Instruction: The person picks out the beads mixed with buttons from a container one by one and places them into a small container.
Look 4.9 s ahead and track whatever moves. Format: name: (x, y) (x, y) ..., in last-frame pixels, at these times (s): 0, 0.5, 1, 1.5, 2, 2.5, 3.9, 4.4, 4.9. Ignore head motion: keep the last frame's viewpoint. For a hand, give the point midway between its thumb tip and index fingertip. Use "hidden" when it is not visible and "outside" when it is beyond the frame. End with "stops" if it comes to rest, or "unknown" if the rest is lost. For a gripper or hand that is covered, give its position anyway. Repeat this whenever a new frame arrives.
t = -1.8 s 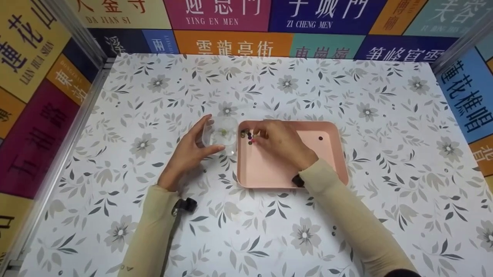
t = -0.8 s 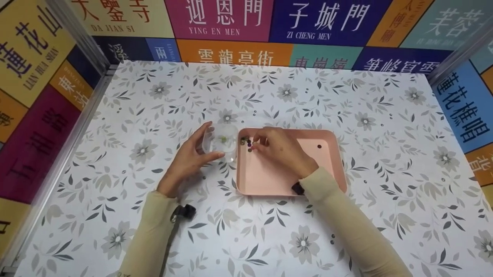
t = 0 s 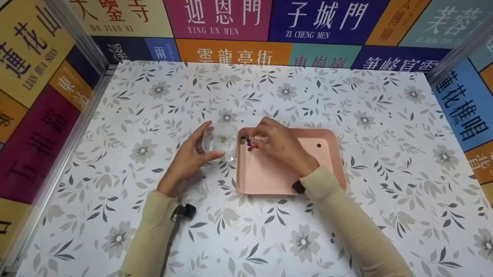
green bead: (243, 142) (243, 142) (243, 142) (240, 137) (235, 136) (233, 139) stops
right hand: (256, 135) (253, 134) (249, 133) (244, 135) (240, 135) (237, 138) (244, 131) (253, 134) (255, 134)

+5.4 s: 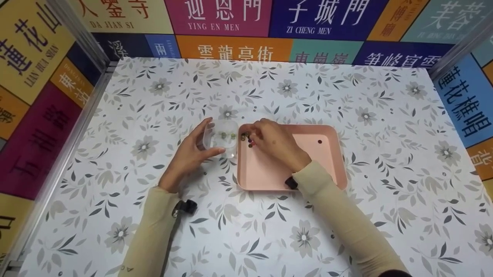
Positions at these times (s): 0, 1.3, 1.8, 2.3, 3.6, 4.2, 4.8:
right hand: (256, 131) (247, 134) (250, 139) (248, 140) (246, 142) (245, 139) (247, 135)

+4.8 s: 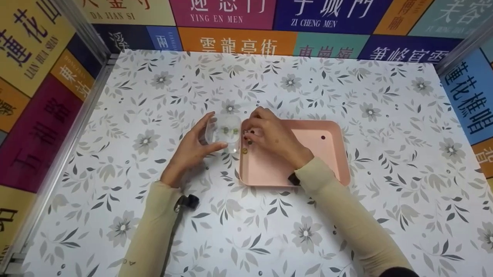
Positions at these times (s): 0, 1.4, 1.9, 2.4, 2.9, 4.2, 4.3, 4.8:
green bead: (244, 132) (243, 127) (242, 126) (239, 125) (235, 127) stops

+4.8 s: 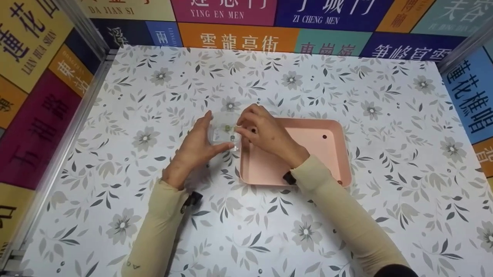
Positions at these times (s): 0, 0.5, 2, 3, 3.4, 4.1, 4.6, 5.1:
green bead: (246, 149) (246, 149) (245, 150) (247, 145) (246, 139) (245, 134) (244, 129) (244, 126)
right hand: (242, 125) (244, 121) (251, 148) (250, 144) (251, 138) (250, 133) (250, 127) (249, 124)

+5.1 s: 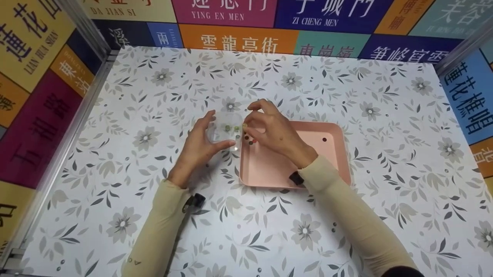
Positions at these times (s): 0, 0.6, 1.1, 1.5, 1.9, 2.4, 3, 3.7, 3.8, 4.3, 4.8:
right hand: (249, 123) (246, 125) (243, 126) (241, 124) (245, 123) (248, 125) (255, 126) (264, 133) (267, 133) (281, 140) (298, 147)

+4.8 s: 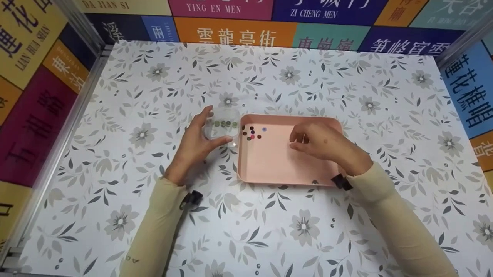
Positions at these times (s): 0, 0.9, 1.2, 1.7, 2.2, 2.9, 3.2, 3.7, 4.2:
brown bead: hidden (337, 182) (337, 182) hidden hidden hidden hidden (311, 152) (306, 145)
right hand: (296, 143) (324, 157) (332, 166) (342, 175) (344, 173) (343, 169) (335, 166) (318, 150) (312, 143)

